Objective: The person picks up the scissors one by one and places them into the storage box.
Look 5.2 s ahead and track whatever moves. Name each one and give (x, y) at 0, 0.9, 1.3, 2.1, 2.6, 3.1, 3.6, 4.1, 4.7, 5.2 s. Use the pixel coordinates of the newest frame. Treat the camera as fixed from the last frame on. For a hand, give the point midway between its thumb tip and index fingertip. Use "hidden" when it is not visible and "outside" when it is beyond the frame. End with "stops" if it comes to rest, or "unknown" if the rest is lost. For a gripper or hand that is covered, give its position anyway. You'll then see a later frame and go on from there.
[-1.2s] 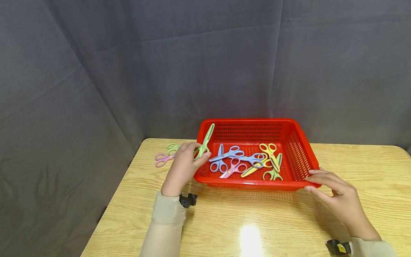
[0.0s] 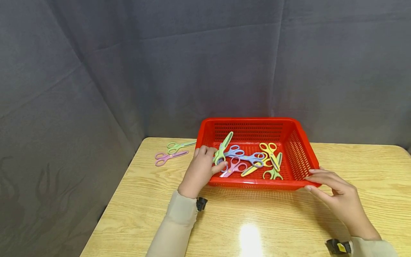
light green scissors: (222, 150) (226, 155) (228, 159) (227, 161) (227, 162) (227, 163) (227, 164) (227, 168) stops
left hand: (222, 156) (227, 159) (228, 165) (227, 165) (226, 167) (226, 168) (225, 170) (225, 169) (227, 164) (224, 141)

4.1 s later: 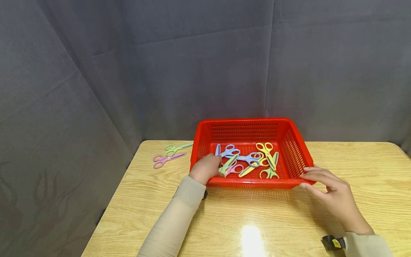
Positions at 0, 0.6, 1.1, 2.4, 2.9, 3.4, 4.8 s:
left hand: (222, 169) (224, 164) (221, 142) (175, 148) (169, 148) (168, 155) (169, 161)

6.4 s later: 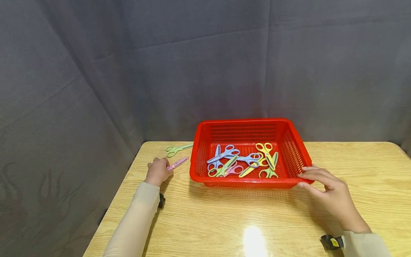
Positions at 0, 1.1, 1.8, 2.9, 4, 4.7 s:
pink scissors: (172, 167) (171, 163) (174, 154) (184, 141) (219, 129) (231, 129)
left hand: (173, 168) (174, 163) (176, 156) (185, 143) (217, 132) (228, 131)

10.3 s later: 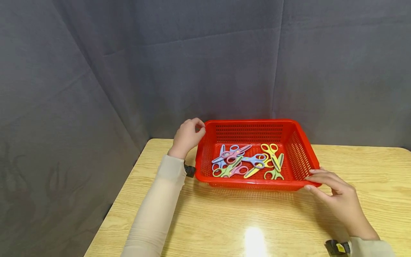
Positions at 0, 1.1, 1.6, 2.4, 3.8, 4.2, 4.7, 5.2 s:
light green scissors: hidden (182, 147) (183, 148) (184, 149) (185, 156) stops
left hand: (205, 128) (183, 145) (185, 146) (184, 151) (187, 158) stops

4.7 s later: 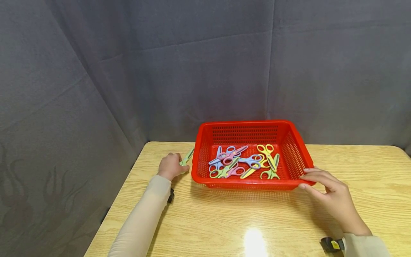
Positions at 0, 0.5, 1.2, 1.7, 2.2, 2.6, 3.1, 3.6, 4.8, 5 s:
light green scissors: (185, 161) (183, 160) (181, 154) (180, 150) (182, 144) (186, 143) (195, 141) (210, 140) (227, 128) (228, 130)
left hand: (186, 164) (185, 162) (184, 156) (183, 152) (185, 147) (188, 144) (197, 143) (210, 143) (226, 133) (227, 135)

